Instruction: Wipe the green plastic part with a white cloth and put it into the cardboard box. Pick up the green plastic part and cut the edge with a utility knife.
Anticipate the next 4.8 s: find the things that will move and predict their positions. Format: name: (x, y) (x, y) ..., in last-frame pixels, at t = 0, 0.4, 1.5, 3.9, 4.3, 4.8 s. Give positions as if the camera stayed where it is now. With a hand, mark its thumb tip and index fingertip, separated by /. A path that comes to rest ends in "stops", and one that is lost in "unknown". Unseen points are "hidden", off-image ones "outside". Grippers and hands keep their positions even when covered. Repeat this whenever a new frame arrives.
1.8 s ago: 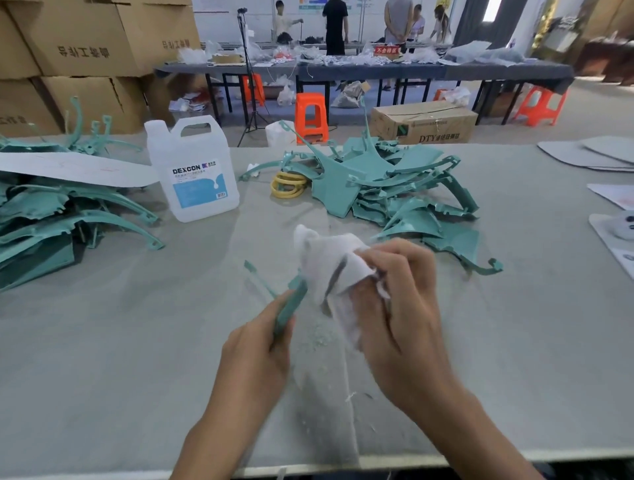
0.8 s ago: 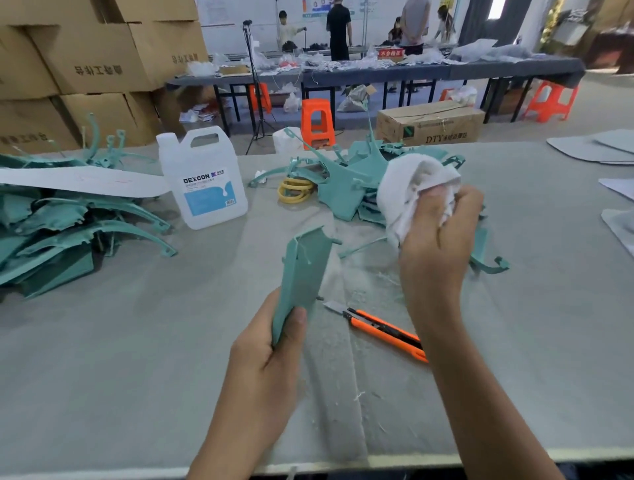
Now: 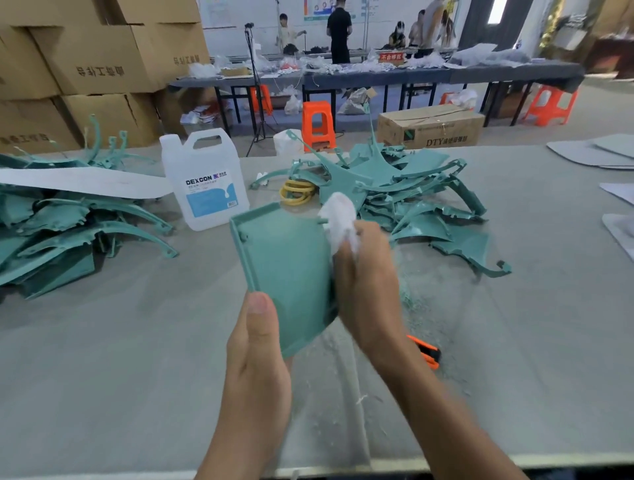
green plastic part with curved arm: (287, 277) (304, 260) (275, 239) hidden hidden hidden
white cloth: (340, 223) (348, 330) (288, 277) hidden (433, 301) (434, 302)
green plastic part with curved arm: (421, 226) (421, 226) (421, 226) (421, 226) (421, 226) (444, 232)
left hand: (251, 289)/(295, 262) (319, 318)/(336, 279) (257, 282)/(327, 282) unknown
right hand: (343, 233)/(344, 234) (338, 251)/(312, 258) (295, 318)/(281, 296) unknown

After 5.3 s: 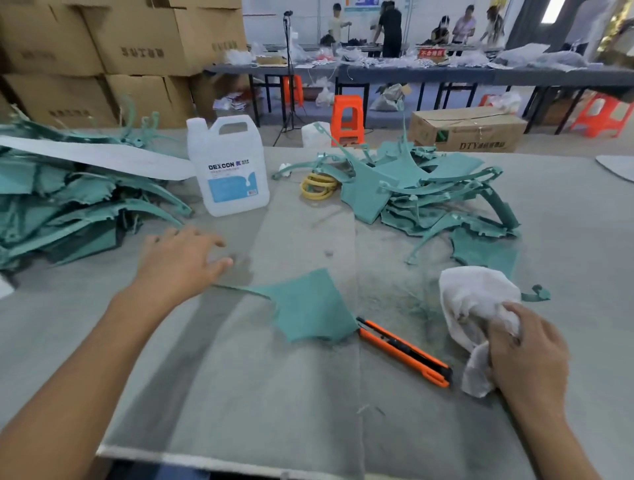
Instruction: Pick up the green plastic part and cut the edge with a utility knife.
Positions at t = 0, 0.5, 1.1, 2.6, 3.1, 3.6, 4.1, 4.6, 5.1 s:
white cloth: (477, 312) (484, 328) stops
green plastic part with curved arm: (309, 307) (307, 300) (307, 292) (309, 302) (308, 302) (303, 315) (313, 319) (338, 329) (346, 303)
orange utility knife: (401, 351) (387, 342) (399, 323) (380, 327) (380, 324) (393, 317) (385, 317) (386, 308) (420, 287)
left hand: (227, 258)/(220, 254) (300, 342)/(286, 293) (305, 319)/(299, 299) (305, 332)/(306, 308) (292, 335)/(301, 311) (278, 350)/(294, 331) (287, 359)/(303, 338) (327, 382)/(322, 360) (255, 314)/(267, 310)
right hand: (499, 325)/(504, 312) (396, 357)/(400, 333) (401, 351)/(414, 319) (381, 341)/(390, 337) (378, 340)/(389, 336) (395, 330)/(401, 322) (387, 335)/(392, 330) (350, 329)/(361, 338) (398, 306)/(408, 314)

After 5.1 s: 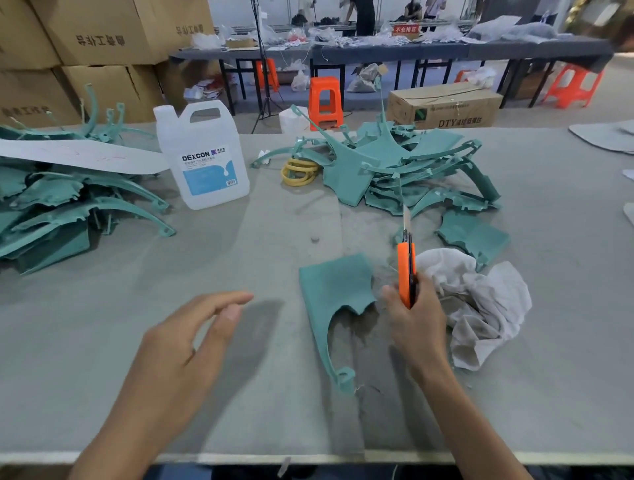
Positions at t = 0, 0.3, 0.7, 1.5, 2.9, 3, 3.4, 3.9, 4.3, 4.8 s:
green plastic part with curved arm: (335, 287) (345, 285) (301, 280) (291, 282) (291, 284) (289, 283) (298, 306) stops
orange utility knife: (407, 265) (404, 300) (394, 303) (361, 310) (371, 311) (354, 316) (370, 304) (350, 313) (352, 312) (344, 316)
left hand: (240, 306)/(254, 300) (334, 285)/(329, 269) (309, 304)/(295, 270) (296, 303)/(283, 275) (296, 307)/(285, 275) (295, 306)/(285, 275) (290, 298)/(279, 300) (285, 295)/(281, 273) stops
right hand: (387, 285)/(396, 292) (401, 322)/(411, 299) (394, 324)/(402, 299) (367, 324)/(372, 316) (373, 322)/(374, 312) (363, 329)/(364, 318) (379, 328)/(383, 320) (360, 334)/(362, 321) (362, 331)/(363, 316) (361, 333)/(361, 329)

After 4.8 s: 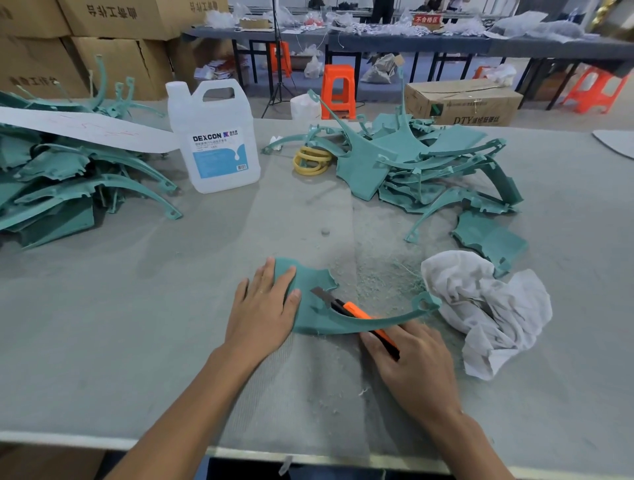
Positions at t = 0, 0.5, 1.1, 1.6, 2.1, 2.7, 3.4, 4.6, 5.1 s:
green plastic part with curved arm: (309, 300) (313, 297) (312, 299) (312, 299) (300, 316) (274, 295) (282, 310) (266, 337) (265, 346)
orange utility knife: (355, 315) (365, 319) (368, 317) (377, 309) (482, 306) (346, 303) (370, 262) (334, 288) (335, 283)
left hand: (293, 287)/(290, 264) (297, 284)/(290, 262) (296, 284)/(291, 262) (299, 285)/(294, 263) (300, 304)/(261, 279) (275, 298)/(282, 272) (288, 316)/(288, 296) (254, 332)/(261, 314) (256, 344)/(261, 322)
right hand: (371, 334)/(371, 329) (377, 340)/(367, 321) (393, 332)/(380, 326) (399, 330)/(386, 316) (483, 332)/(485, 319) (348, 317)/(353, 285) (374, 272)/(374, 253) (345, 291)/(334, 277) (346, 283)/(335, 266)

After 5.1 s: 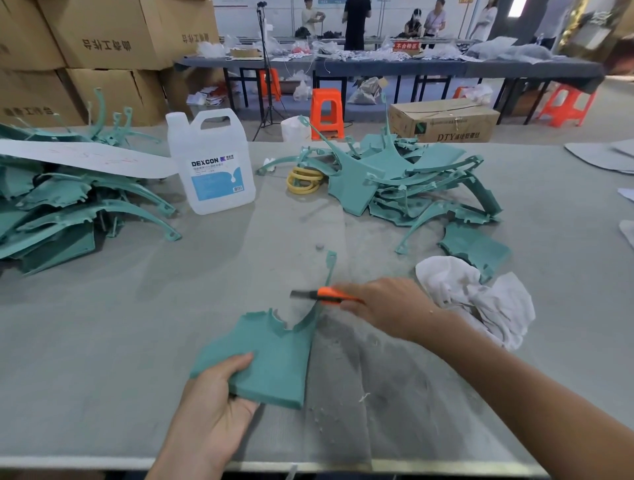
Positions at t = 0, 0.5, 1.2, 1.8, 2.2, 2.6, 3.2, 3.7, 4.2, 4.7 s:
green plastic part with curved arm: (266, 358) (243, 341) (225, 346) (234, 354) (230, 353) (228, 353) (227, 352) (195, 337) (190, 346) (190, 345)
orange utility knife: (330, 295) (353, 264) (354, 283) (391, 328) (387, 338) (400, 332) (394, 334) (400, 332) (392, 333) (389, 336)
left hand: (257, 356)/(261, 336) (239, 352)/(243, 326) (321, 329)/(340, 309) (318, 329)/(336, 316) (313, 333)/(334, 318) (316, 325)/(335, 312) (312, 325)/(335, 309) (296, 327)/(317, 314) stops
right hand: (340, 294)/(329, 279) (353, 283)/(375, 297) (352, 307)/(364, 307) (395, 353)/(396, 320) (395, 368)/(394, 333) (403, 360)/(406, 326) (400, 362)/(402, 328) (405, 355)/(407, 321) (400, 355)/(398, 322) (400, 359)/(395, 330)

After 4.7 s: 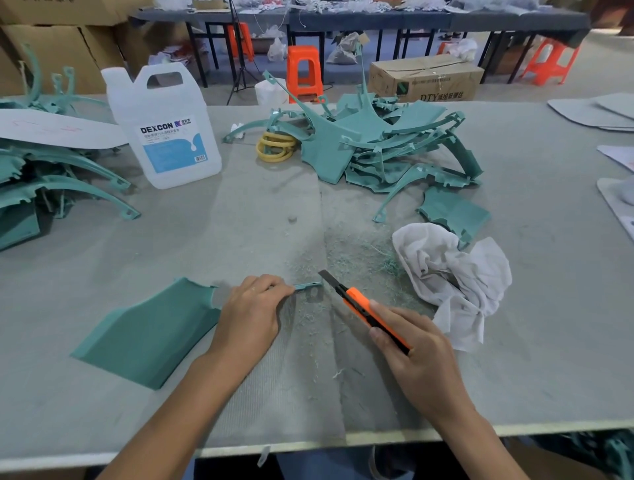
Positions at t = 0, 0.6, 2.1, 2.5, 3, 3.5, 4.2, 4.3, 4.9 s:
green plastic part with curved arm: (152, 333) (152, 333) (213, 291) (267, 279) (255, 284) (237, 307) (219, 310) (217, 310) (208, 314)
orange utility knife: (365, 310) (375, 304) (397, 298) (357, 299) (305, 324) (310, 270) (285, 220) (281, 217) (262, 262)
left hand: (266, 309)/(290, 293) (268, 306)/(290, 292) (193, 325)/(191, 299) (265, 301)/(273, 282) (257, 296)/(259, 316) (236, 312)/(249, 327) (216, 315)/(236, 304) (215, 317)/(236, 303) (207, 315)/(225, 301)
right hand: (376, 332)/(371, 303) (383, 328)/(379, 300) (399, 318)/(405, 286) (369, 332)/(372, 289) (321, 363)/(313, 316) (328, 287)/(311, 268) (295, 223)/(291, 229) (289, 220)/(288, 228) (274, 279)/(255, 261)

